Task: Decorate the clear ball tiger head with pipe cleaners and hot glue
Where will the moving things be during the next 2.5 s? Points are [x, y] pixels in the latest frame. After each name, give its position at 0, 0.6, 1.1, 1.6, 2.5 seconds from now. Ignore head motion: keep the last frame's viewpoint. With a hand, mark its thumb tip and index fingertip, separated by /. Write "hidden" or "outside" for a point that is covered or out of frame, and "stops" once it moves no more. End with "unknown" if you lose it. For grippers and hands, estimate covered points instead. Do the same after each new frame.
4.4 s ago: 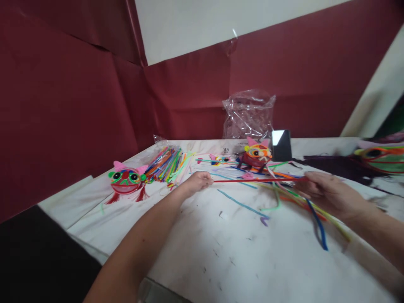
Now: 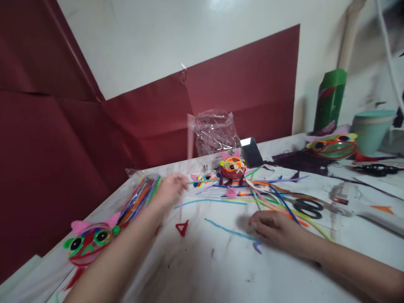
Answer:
light pink pipe cleaner: [188, 167] [242, 211] [227, 200] [253, 174] [258, 192]
left hand: [186, 182]/[185, 183] [218, 239]/[215, 246] [201, 219]/[200, 223] [163, 204]/[165, 204] [179, 209]/[179, 205]
right hand: [247, 223]/[255, 234] [235, 216]/[243, 234] [242, 191]/[241, 197] [266, 162]/[264, 168] [264, 168]/[265, 168]

